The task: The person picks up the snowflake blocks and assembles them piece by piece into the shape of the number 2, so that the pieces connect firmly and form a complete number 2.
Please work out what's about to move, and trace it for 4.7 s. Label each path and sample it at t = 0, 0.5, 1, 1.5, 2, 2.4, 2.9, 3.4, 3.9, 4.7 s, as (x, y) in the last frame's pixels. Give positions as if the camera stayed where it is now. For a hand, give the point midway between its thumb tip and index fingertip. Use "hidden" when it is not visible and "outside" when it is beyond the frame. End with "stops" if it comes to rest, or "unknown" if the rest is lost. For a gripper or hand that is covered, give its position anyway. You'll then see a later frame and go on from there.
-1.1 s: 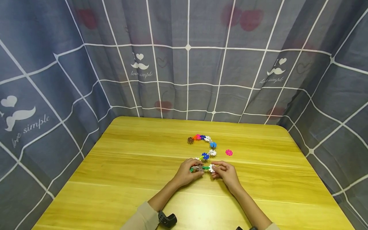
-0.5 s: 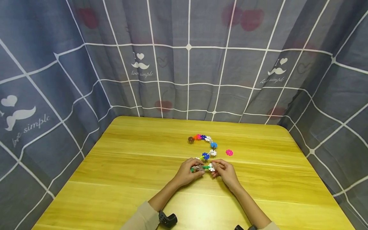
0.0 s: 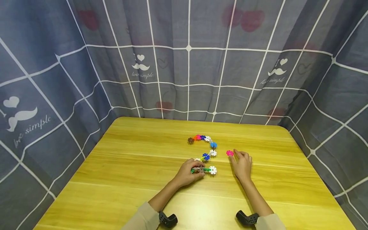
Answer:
pink snowflake block: (230, 153) (228, 155) (220, 164) (219, 166) (217, 169) (217, 169) (219, 172) (218, 174) (218, 172) (218, 164)
left hand: (204, 172) (204, 175) (203, 171) (203, 169) (202, 170) (202, 170) (193, 168) (187, 173) (186, 171) (188, 165)
right hand: (232, 155) (228, 157) (220, 164) (219, 168) (217, 172) (217, 172) (218, 175) (217, 178) (217, 175) (217, 166)

